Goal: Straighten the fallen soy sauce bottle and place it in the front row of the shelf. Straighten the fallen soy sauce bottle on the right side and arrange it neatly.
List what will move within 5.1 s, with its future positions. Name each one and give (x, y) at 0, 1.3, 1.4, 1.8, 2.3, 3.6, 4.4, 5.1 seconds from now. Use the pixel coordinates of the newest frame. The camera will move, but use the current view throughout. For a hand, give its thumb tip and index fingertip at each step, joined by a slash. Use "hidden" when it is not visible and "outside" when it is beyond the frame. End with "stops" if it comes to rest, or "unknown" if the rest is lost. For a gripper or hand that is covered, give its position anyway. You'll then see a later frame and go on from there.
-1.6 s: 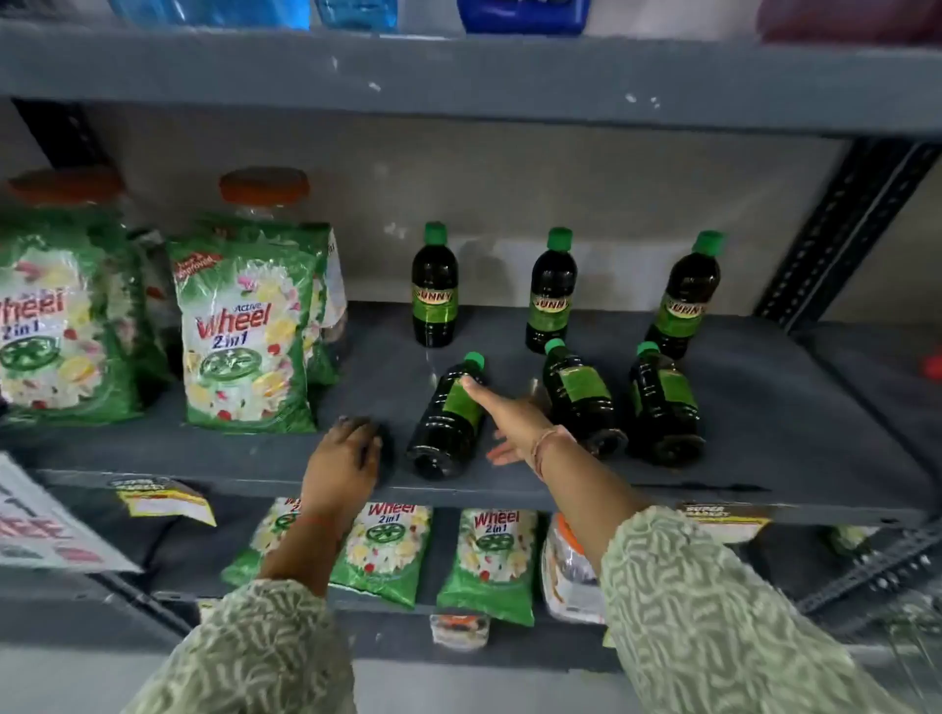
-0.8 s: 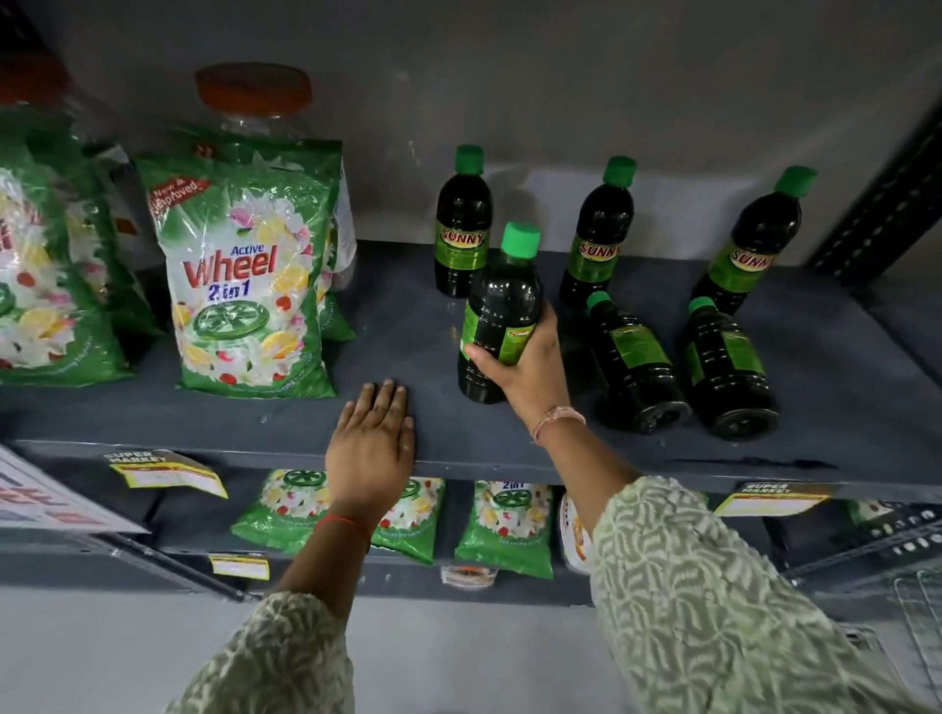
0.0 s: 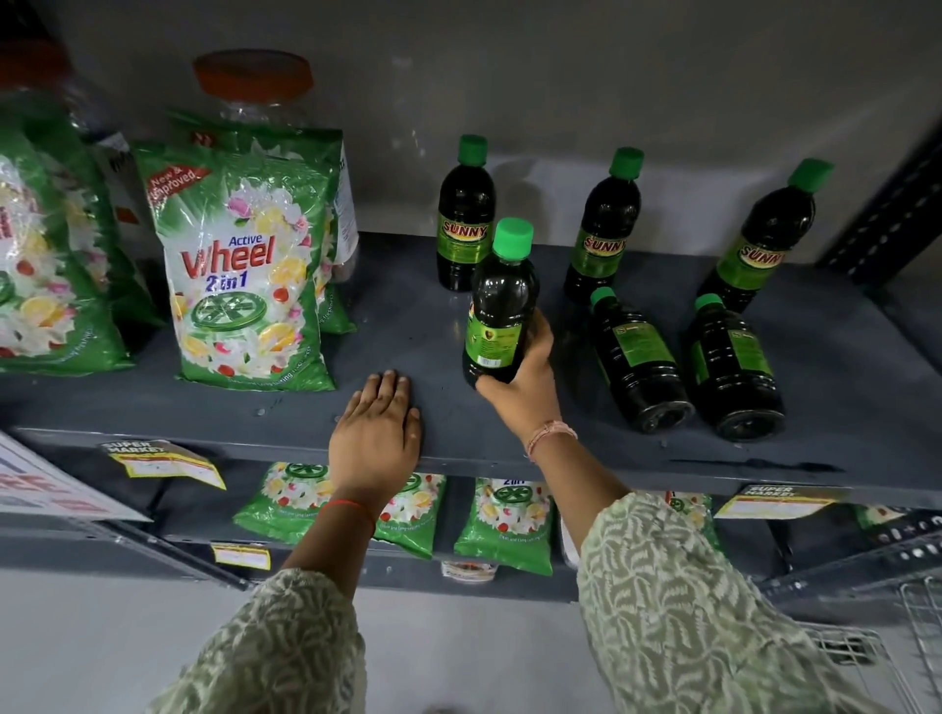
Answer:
dark Sunny bottle with green cap: (499, 306) (498, 305) (498, 305) (494, 342) (493, 361) (489, 368) stops
dark Sunny bottle with green cap: (639, 359) (639, 359) (639, 359) (639, 359) (639, 359) (615, 316) (610, 324) (603, 324)
right hand: (468, 376)/(528, 312) (478, 384)/(516, 332) (478, 383)/(511, 333) (474, 423)/(511, 384) (475, 447)/(514, 397) (562, 370)/(633, 334) (568, 389)/(615, 353) (570, 399)/(613, 344)

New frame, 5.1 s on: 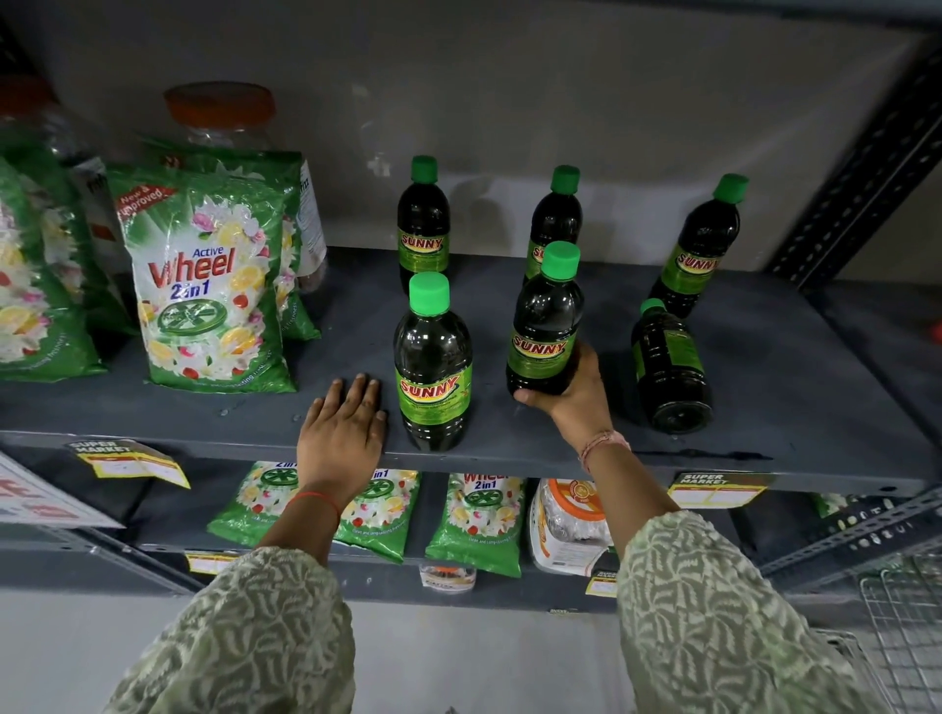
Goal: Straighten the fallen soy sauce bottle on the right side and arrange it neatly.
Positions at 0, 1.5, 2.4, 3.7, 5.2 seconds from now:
dark Sunny bottle with green cap: (545, 325) (541, 370) stops
dark Sunny bottle with green cap: (670, 365) (669, 359) (648, 339) (629, 329) (640, 372)
left hand: (381, 411)/(372, 377) (400, 429)/(392, 391) (400, 430)/(390, 391) (390, 423)/(375, 394) (390, 423)/(377, 391)
right hand: (516, 396)/(558, 345) (642, 353)/(701, 348) (601, 401)/(671, 364) (585, 396)/(650, 348) (598, 441)/(646, 417)

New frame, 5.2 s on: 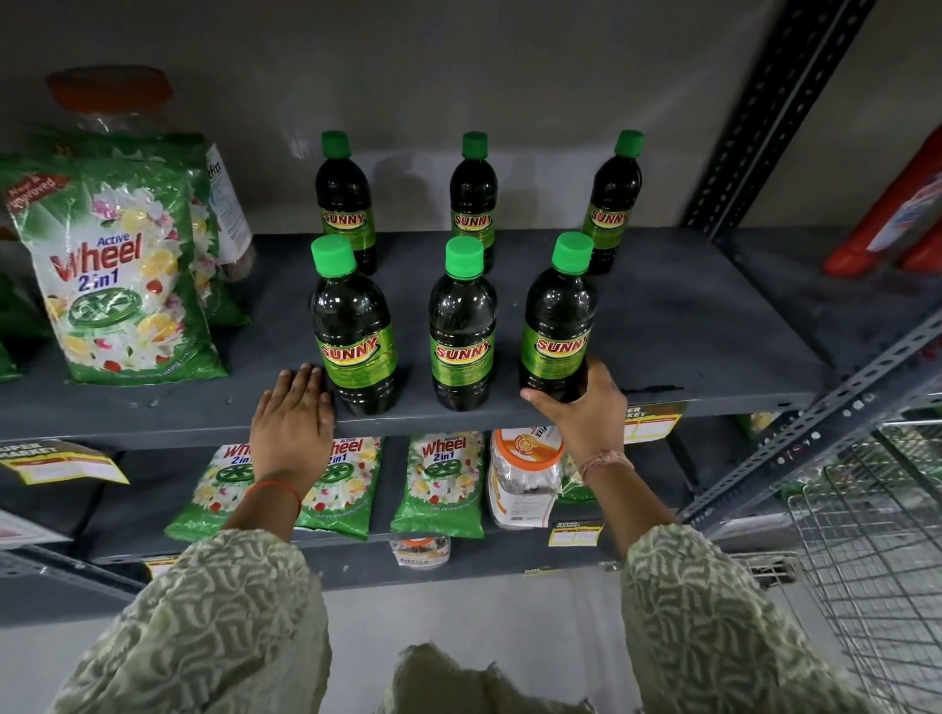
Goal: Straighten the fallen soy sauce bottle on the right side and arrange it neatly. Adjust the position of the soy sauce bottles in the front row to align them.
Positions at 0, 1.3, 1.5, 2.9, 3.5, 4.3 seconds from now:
dark Sunny bottle with green cap: (352, 328) (352, 328) (352, 328) (352, 328) (347, 332) (317, 332)
dark Sunny bottle with green cap: (462, 327) (523, 318) stops
dark Sunny bottle with green cap: (558, 321) (683, 319) (695, 318) (704, 320) stops
left hand: (324, 394)/(311, 366) (549, 390)/(510, 362) (550, 392)/(509, 359) (511, 415)/(455, 383) (391, 398)/(336, 373) (364, 399)/(313, 368)
right hand: (524, 388)/(568, 362) (646, 386)/(682, 355) (661, 390)/(693, 353) (646, 399)/(706, 360) (493, 395)/(537, 354) (488, 395)/(536, 354)

